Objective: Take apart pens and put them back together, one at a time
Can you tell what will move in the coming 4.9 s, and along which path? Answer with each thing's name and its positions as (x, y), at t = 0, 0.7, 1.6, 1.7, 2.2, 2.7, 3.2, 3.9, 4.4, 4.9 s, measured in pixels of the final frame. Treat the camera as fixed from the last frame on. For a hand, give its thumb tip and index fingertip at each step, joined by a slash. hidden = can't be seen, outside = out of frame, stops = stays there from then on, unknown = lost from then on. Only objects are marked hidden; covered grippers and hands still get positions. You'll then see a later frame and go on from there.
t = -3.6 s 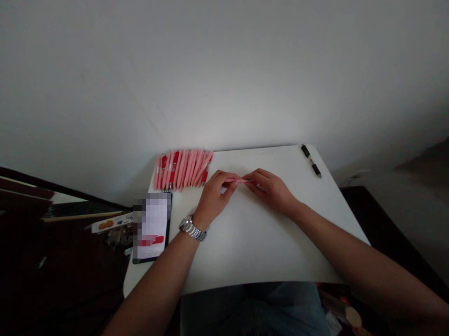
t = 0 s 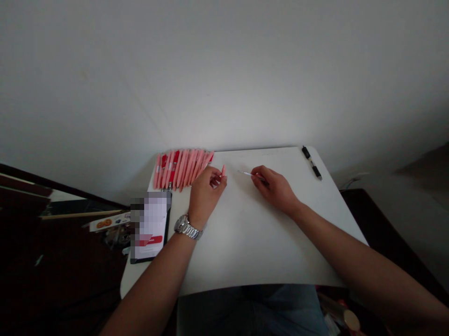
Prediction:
pink pen tip section: (223, 174) (222, 178) (220, 184) stops
left hand: (226, 178)/(223, 177) (226, 181)/(223, 178) (232, 180)/(230, 175) (233, 181)/(232, 176) (233, 181)/(234, 179) (229, 179)/(230, 177) (225, 180)/(225, 179) (225, 180)/(225, 178) (223, 182)/(225, 178) (216, 174)/(216, 169)

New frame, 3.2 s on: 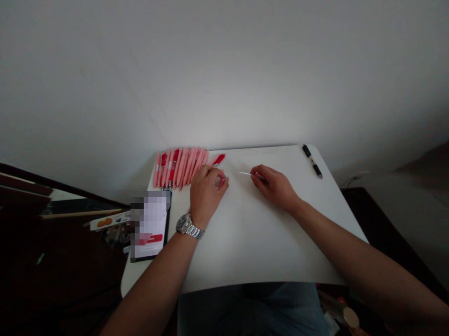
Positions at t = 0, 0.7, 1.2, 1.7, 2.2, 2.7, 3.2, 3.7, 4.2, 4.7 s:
left hand: (225, 179)/(225, 178) (225, 179)/(226, 176) (224, 180)/(225, 176) (216, 173)/(217, 167) (210, 174)/(213, 166) (209, 172)/(209, 167) (212, 174)/(213, 168) (216, 189)/(219, 169) (216, 185)/(220, 168) (214, 182)/(218, 175)

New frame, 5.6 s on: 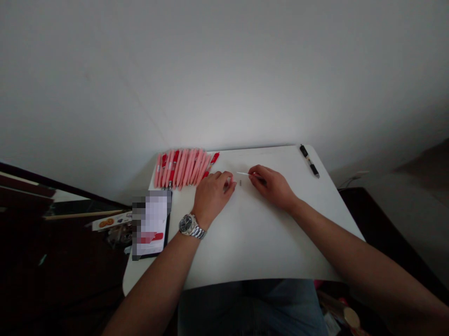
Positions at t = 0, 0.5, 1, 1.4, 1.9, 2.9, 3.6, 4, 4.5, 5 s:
white ink refill: (243, 174) (245, 172) (245, 172) (245, 172) (245, 172) (243, 173) (240, 178) (229, 171) (219, 174) (224, 176)
red and clear pen: (210, 165) (214, 163) (207, 158) (205, 155) (205, 156) (208, 165) stops
left hand: (234, 183)/(233, 180) (218, 173)/(223, 164) (214, 166)/(216, 157) (215, 163)/(215, 155) (216, 164)/(216, 155) (233, 177)/(235, 173) (240, 180)/(242, 178) (223, 169)/(224, 169) (221, 170)/(219, 163) (224, 180)/(226, 172)

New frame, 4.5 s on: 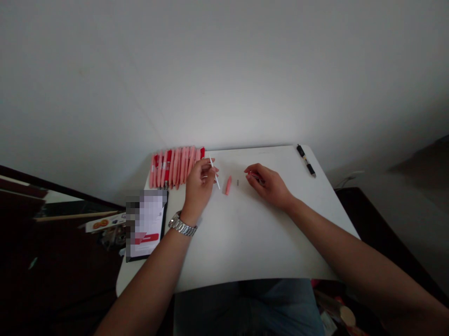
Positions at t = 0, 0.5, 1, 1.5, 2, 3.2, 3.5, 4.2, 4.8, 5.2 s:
white ink refill: (215, 173) (220, 175) (221, 177) (225, 187) (228, 189) stops
left hand: (216, 168)/(215, 161) (220, 179)/(222, 171) (225, 181)/(224, 175) (227, 183)/(231, 178) (231, 185)/(233, 181) (230, 181)/(233, 178) (232, 181)/(234, 177) (233, 182)/(234, 180) (227, 177)/(229, 174) (224, 176)/(225, 170)
right hand: (249, 178)/(246, 174) (247, 179)/(244, 177) (244, 184)/(241, 182) (244, 186)/(240, 184) (243, 187)/(236, 184) (246, 181)/(238, 172) (245, 182)/(247, 176) (243, 184)/(242, 178) (248, 174)/(245, 169) (255, 168)/(251, 165)

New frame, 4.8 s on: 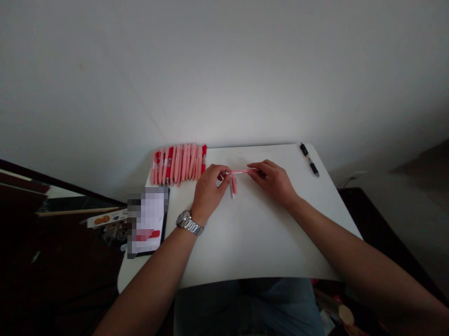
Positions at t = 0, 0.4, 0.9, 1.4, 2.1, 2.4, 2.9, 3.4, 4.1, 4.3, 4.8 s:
right hand: (250, 173)/(248, 167) (257, 167)/(254, 163) (256, 168)/(254, 165) (258, 167)/(254, 163) (259, 167)/(257, 163) (259, 167)/(257, 163) (259, 168)/(256, 163) (259, 166)/(255, 161) (259, 164)/(261, 160) stops

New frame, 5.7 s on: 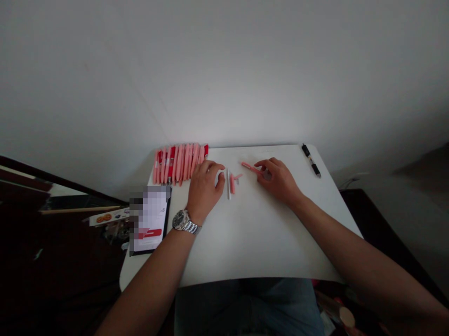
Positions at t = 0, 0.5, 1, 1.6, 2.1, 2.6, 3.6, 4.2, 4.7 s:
pink pen barrel: (250, 168) (249, 168) (250, 169) (250, 169) (249, 168) (250, 168) (242, 174) (244, 174) (248, 170)
left hand: (222, 174)/(227, 170) (224, 177)/(226, 173) (223, 177)/(226, 173) (224, 177)/(226, 173) (224, 176)/(226, 174) (223, 175)/(226, 173) (232, 177)/(234, 174) stops
right hand: (260, 175)/(255, 167) (256, 172)/(254, 168) (261, 169)/(262, 170) (262, 167)/(263, 169) (254, 172)/(257, 170) (256, 171)/(258, 169) (249, 178)/(250, 175) (249, 177)/(247, 175) (252, 173)/(250, 172)

